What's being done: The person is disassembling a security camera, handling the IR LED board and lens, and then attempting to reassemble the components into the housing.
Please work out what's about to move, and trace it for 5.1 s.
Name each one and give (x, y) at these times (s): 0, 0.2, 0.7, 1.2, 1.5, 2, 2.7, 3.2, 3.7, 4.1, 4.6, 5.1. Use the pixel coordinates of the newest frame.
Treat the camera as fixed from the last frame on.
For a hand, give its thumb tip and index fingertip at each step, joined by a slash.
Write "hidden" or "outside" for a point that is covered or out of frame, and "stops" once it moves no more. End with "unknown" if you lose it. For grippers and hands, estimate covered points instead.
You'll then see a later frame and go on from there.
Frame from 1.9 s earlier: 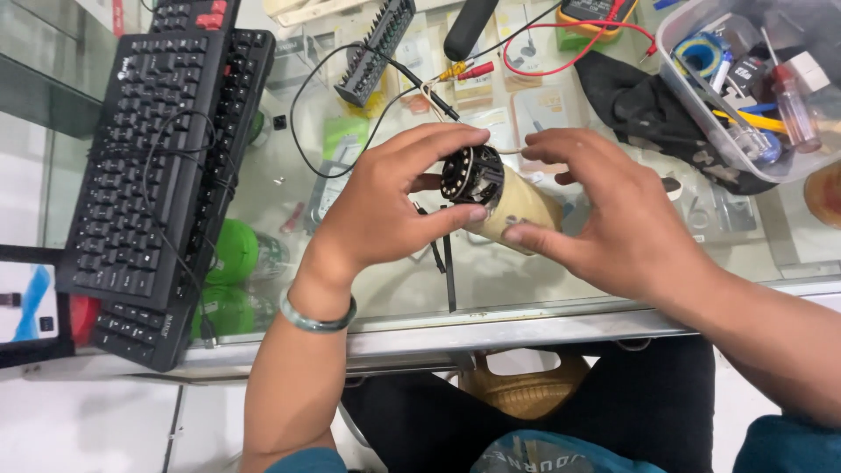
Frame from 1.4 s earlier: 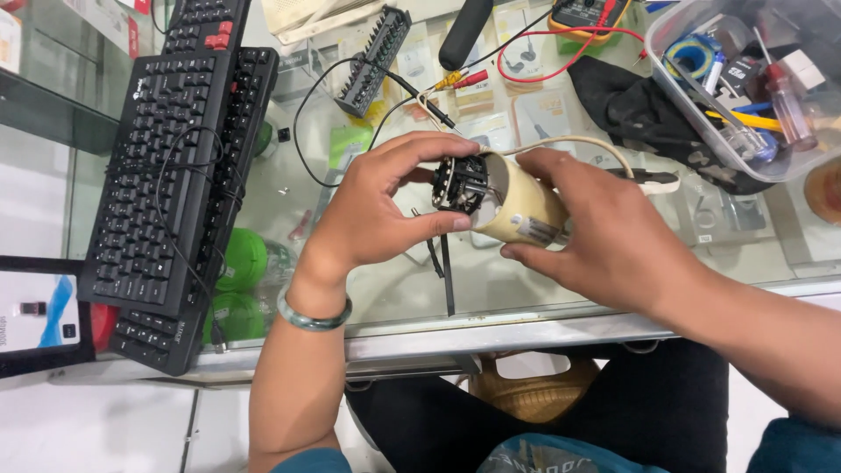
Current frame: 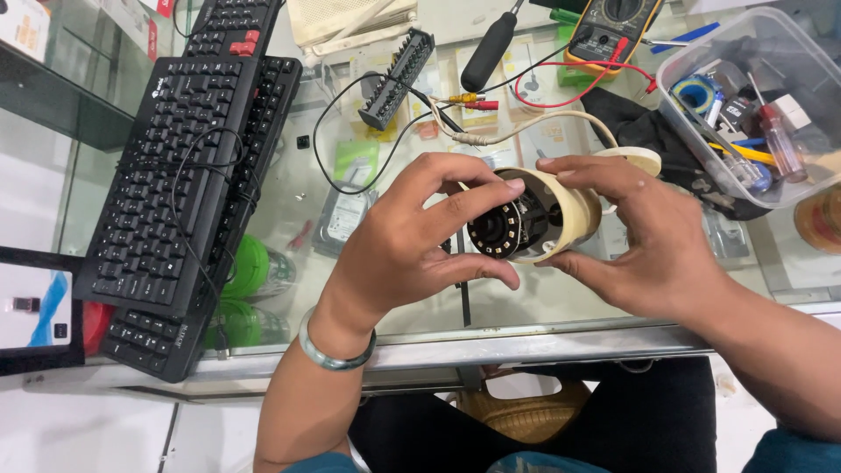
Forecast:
cream security camera housing with mount and cable: (557, 214) (561, 212) (567, 211) (565, 210) (567, 206) (569, 200) (569, 198) (571, 205) (559, 204) (558, 203) (548, 217) (546, 213)
black IR LED board with lens: (497, 227) (499, 228) (510, 224) (508, 221) (510, 215) (514, 202) (520, 201) (521, 209) (496, 203) (495, 199) (477, 198) (469, 201)
left hand: (519, 284)/(513, 185) (523, 271)/(517, 187) (544, 276)/(517, 182) (554, 268)/(510, 175) (562, 271)/(505, 168) (509, 218)/(509, 177) (530, 238)/(510, 177) (545, 245)/(513, 182) (532, 244)/(485, 178) (532, 237)/(483, 176) (507, 223)/(467, 165) (496, 227)/(467, 167)
right hand: (537, 252)/(567, 180) (541, 249)/(571, 181) (547, 243)/(583, 186) (540, 244)/(581, 190) (542, 241)/(585, 186) (542, 244)/(581, 168) (539, 247)/(577, 166) (554, 252)/(589, 176) (549, 276)/(577, 173) (543, 273)/(581, 176) (542, 285)/(573, 178) (545, 288)/(578, 188)

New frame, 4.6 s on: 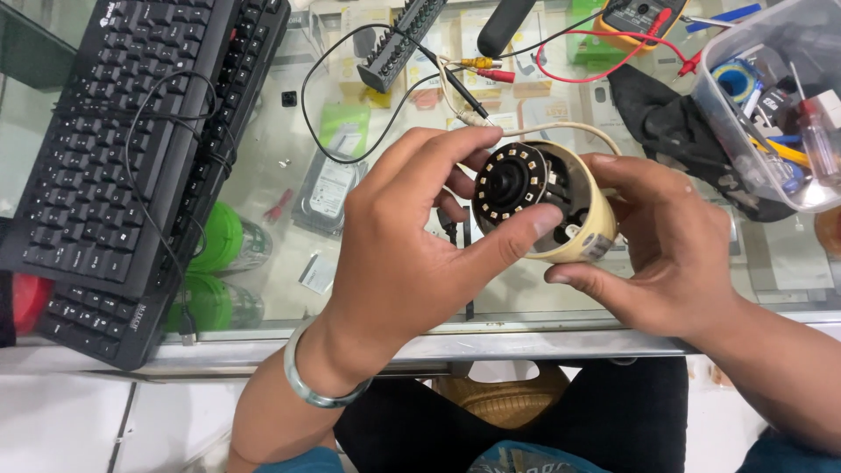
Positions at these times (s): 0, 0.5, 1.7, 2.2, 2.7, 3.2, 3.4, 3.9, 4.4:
black IR LED board with lens: (510, 183) (503, 187) (521, 214) (527, 215) (526, 217) (527, 205) (527, 203) (528, 208) (521, 210)
left hand: (545, 216)/(499, 141) (538, 222)/(502, 144) (545, 248)/(533, 157) (553, 261)/(544, 165) (548, 275)/(533, 173) (540, 235)/(535, 171) (543, 236)/(536, 168) (532, 246)/(535, 165) (524, 250)/(521, 166)
right hand: (558, 283)/(607, 166) (562, 288)/(616, 178) (550, 272)/(623, 195) (553, 268)/(626, 201) (558, 260)/(616, 206) (552, 260)/(615, 194) (545, 257)/(607, 188) (548, 260)/(610, 194) (550, 261)/(606, 196)

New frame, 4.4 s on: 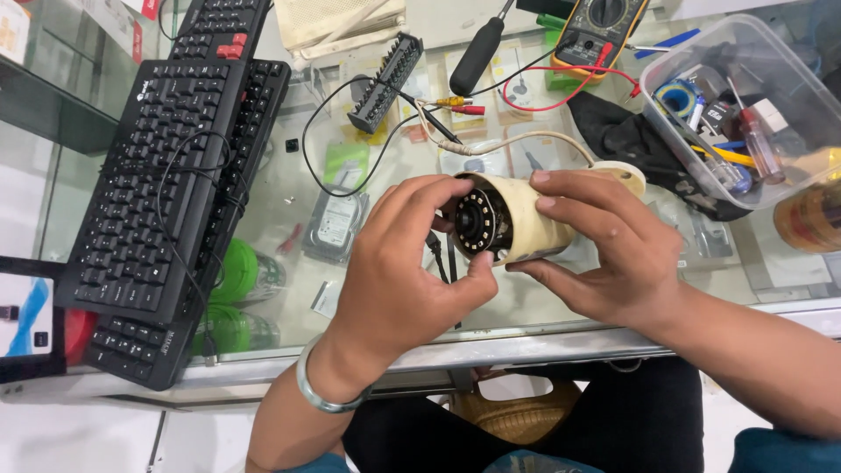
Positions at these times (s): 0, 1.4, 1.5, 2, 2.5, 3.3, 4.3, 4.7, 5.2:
cream security camera housing with mount and cable: (524, 219) (516, 222) (520, 217) (525, 211) (518, 199) (518, 197) (510, 225) (513, 231) (515, 234)
black IR LED board with lens: (473, 221) (483, 235) (490, 229) (511, 220) (514, 207) (517, 208) (533, 231) (538, 239) (536, 243)
left hand: (481, 254)/(467, 185) (494, 266)/(473, 204) (497, 258)/(487, 200) (517, 243)/(495, 210) (512, 231)/(505, 204) (516, 233)/(515, 201) (516, 259)/(535, 178) (510, 272)/(535, 191) (514, 276)/(534, 194)
right hand: (510, 263)/(544, 204) (508, 253)/(549, 221) (512, 239)/(546, 192) (516, 232)/(542, 173) (511, 230)/(536, 168) (517, 240)/(521, 161) (556, 238)/(535, 224) (579, 246)/(548, 243) (578, 239)/(574, 244)

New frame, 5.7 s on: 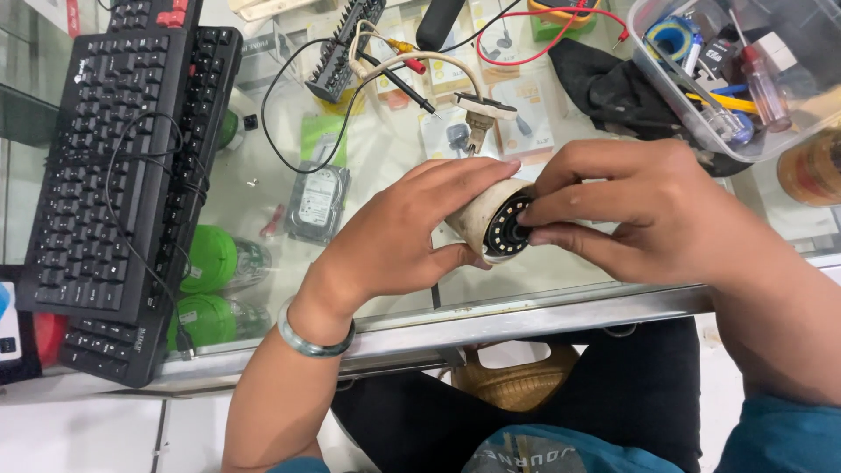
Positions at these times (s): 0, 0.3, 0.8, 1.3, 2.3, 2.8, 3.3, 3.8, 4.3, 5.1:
cream security camera housing with mount and cable: (485, 217) (482, 216) (485, 218) (483, 223) (477, 228) (478, 238) (479, 242) (476, 241) stops
black IR LED board with lens: (511, 226) (508, 230) (515, 227) (512, 234) (506, 237) (508, 257) (504, 257) (502, 256) (508, 246) (508, 248)
left hand: (488, 261)/(513, 169) (487, 263)/(512, 171) (486, 265)/(512, 174) (479, 270)/(511, 181) (474, 274)/(508, 184) (480, 286)/(517, 199) (476, 291)/(513, 204) (475, 290)/(510, 203) (477, 279)/(510, 192) (474, 280)/(504, 188)
right hand: (538, 232)/(528, 223) (539, 217)/(509, 221) (544, 215)/(526, 220) (535, 224)/(531, 231) (520, 246)/(528, 210) (521, 262)/(517, 229) (530, 258)/(520, 234) (521, 257)/(515, 228) (515, 253)/(523, 215) (508, 264)/(516, 213)

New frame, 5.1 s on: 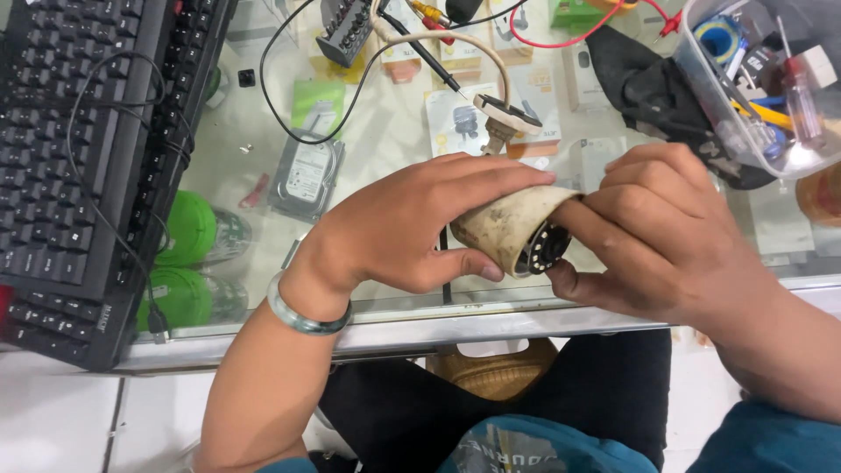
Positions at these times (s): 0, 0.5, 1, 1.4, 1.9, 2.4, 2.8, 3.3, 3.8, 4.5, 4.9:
cream security camera housing with mount and cable: (507, 227) (509, 219) (516, 224) (508, 224) (504, 215) (519, 215) (514, 216) (507, 219) (508, 211) stops
black IR LED board with lens: (549, 244) (563, 235) (562, 239) (556, 236) (543, 229) (553, 239) (548, 243) (542, 237) (545, 232) stops
left hand: (503, 276)/(548, 179) (505, 270)/(549, 172) (514, 276)/(556, 176) (508, 274)/(551, 180) (507, 258)/(544, 174) (518, 266)/(550, 179) (515, 265)/(548, 180) stops
right hand: (547, 262)/(563, 207) (565, 258)/(566, 199) (557, 265)/(571, 200) (549, 245)/(562, 204) (537, 225)/(560, 199) (559, 256)/(570, 210) (558, 268)/(564, 214) (556, 254)/(554, 213) (550, 264)/(546, 212) (544, 254)/(557, 200) (549, 251)/(553, 203)

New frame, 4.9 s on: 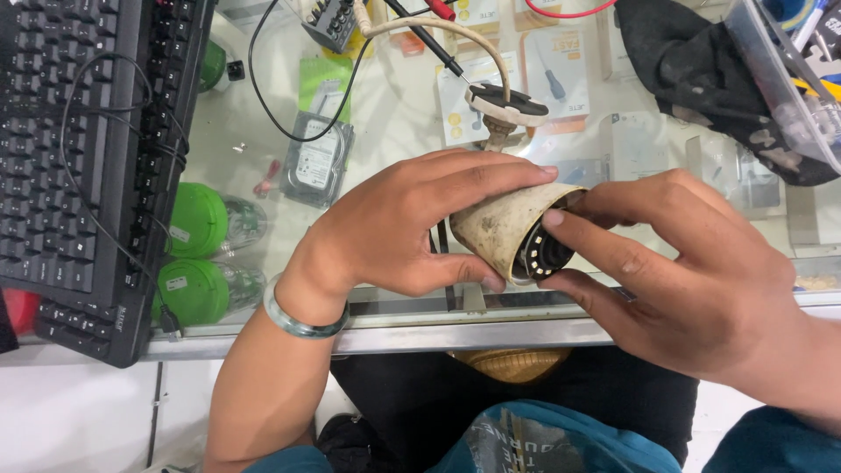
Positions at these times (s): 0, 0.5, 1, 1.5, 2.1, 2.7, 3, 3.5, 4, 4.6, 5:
cream security camera housing with mount and cable: (505, 225) (506, 225) (520, 225) (517, 223) (515, 221) (510, 222) (507, 219) (505, 223) (502, 229) (518, 238) (513, 213)
black IR LED board with lens: (548, 247) (551, 247) (547, 249) (533, 250) (526, 244) (521, 253) (522, 247) (512, 250) (502, 257) (514, 279) (510, 232)
left hand: (508, 291)/(544, 176) (511, 290)/(545, 176) (510, 279)/(555, 182) (515, 267)/(566, 196) (505, 255)/(554, 187) (495, 264)/(550, 199) (500, 258)/(551, 189) (527, 271)/(553, 194) (527, 268)/(554, 208) (521, 292)/(546, 219) (513, 231)/(527, 161)
right hand: (549, 273)/(555, 221) (548, 272)/(558, 217) (550, 262)/(556, 226) (530, 268)/(542, 231) (530, 270)/(549, 214) (530, 270)/(539, 228) (529, 270)/(540, 225) (525, 268)/(533, 230) (517, 287)/(523, 237) (517, 313)/(566, 227) (557, 262)/(554, 167)

